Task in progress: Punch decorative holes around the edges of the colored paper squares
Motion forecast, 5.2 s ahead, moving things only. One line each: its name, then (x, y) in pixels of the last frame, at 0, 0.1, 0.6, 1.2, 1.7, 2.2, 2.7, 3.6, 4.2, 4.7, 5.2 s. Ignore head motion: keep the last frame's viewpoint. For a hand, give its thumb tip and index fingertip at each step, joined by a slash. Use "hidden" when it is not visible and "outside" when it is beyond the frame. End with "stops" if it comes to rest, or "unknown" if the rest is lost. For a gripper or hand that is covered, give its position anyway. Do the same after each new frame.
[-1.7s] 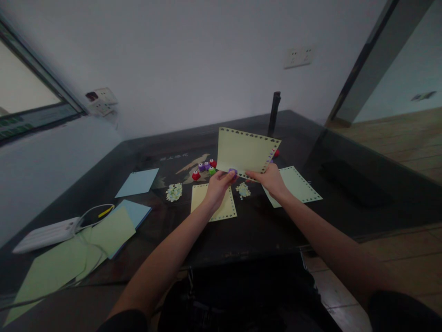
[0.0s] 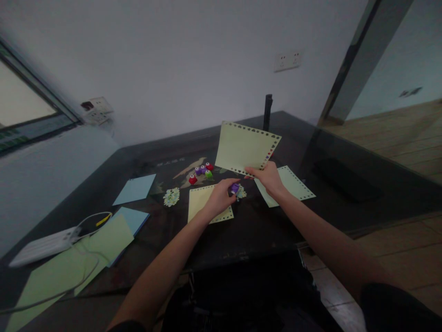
light green punched paper square: (247, 149) (247, 150) (263, 138) (292, 148) (295, 145) (293, 146) (271, 160) (281, 168) (280, 185) stops
purple craft punch: (235, 188) (235, 188) (233, 181) (243, 167) (249, 162) stops
left hand: (234, 194)/(241, 181) (234, 194)/(241, 181) (237, 185)/(237, 178) (248, 166)/(247, 167) (255, 163)/(250, 164) (247, 162)/(246, 158) (249, 165)/(250, 167) (262, 177)/(264, 176) (265, 191)/(266, 191) stops
right hand: (244, 169)/(245, 163) (244, 168)/(245, 164) (262, 156)/(261, 153) (291, 164)/(291, 162) (295, 162)/(296, 162) (294, 163)/(294, 163) (280, 174)/(277, 171) (300, 164)/(302, 154) (299, 180)/(296, 173) (300, 181)/(296, 176) (298, 181)/(295, 177)

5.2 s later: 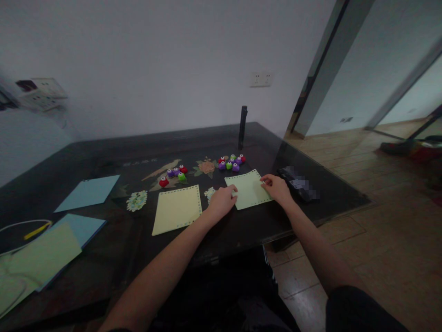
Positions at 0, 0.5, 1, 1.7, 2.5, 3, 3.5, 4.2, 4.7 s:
left hand: (235, 197)/(237, 193) (235, 198)/(238, 194) (247, 204)/(244, 195) (244, 209)/(245, 202) (244, 208)/(245, 201) (248, 208)/(249, 201) (195, 192)/(197, 192) (176, 203)/(174, 189) (176, 203)/(174, 190)
right hand: (263, 185)/(261, 182) (263, 186)/(260, 183) (263, 185)/(262, 182) (263, 184)/(260, 181) (263, 184)/(260, 182) (263, 184)/(261, 182) (262, 179)/(259, 178) (191, 196)/(192, 184) (194, 195)/(194, 186)

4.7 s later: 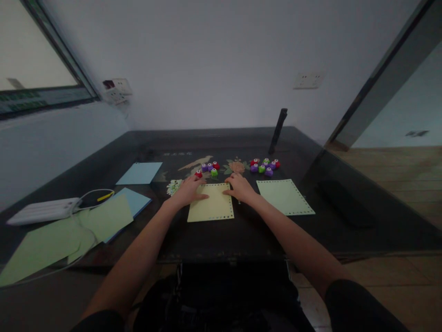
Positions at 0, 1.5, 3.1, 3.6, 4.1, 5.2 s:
yellow punched paper square: (211, 202) (222, 186) (200, 158) (203, 161) (213, 165) (229, 165)
red craft punch: (216, 166) hidden hidden hidden hidden (249, 181)
left hand: (208, 197)/(206, 184) (210, 187)/(213, 186) (204, 176)/(204, 177) (207, 179)/(206, 179) (216, 182)/(214, 184) (230, 186)/(229, 190)
right hand: (225, 193)/(225, 184) (234, 169)/(237, 167) unknown

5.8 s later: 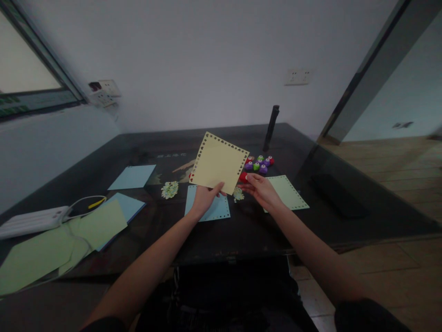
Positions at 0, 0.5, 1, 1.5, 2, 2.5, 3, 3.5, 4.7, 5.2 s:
yellow punched paper square: (219, 163) (220, 163) (220, 166) (225, 170) (225, 171) stops
left hand: (224, 184)/(223, 191) (224, 184)/(224, 191) (225, 187)/(224, 196) (226, 190)/(226, 199) stops
right hand: (246, 176)/(245, 177) (245, 176)/(244, 177) (243, 178)/(243, 176) (240, 181)/(242, 178) (239, 182)/(240, 178) (239, 184)/(241, 178) stops

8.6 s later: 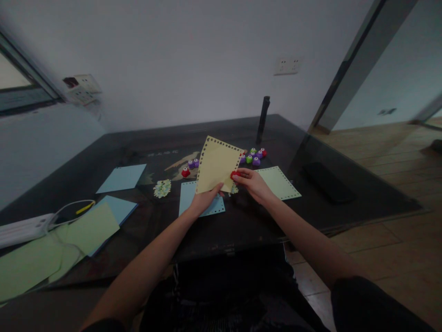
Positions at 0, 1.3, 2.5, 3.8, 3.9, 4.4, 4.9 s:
left hand: (221, 184)/(222, 197) (223, 185)/(225, 196) (223, 185)/(225, 195) (222, 184)/(224, 189) (222, 183)/(223, 186) (221, 181)/(224, 185) (221, 183)/(224, 189)

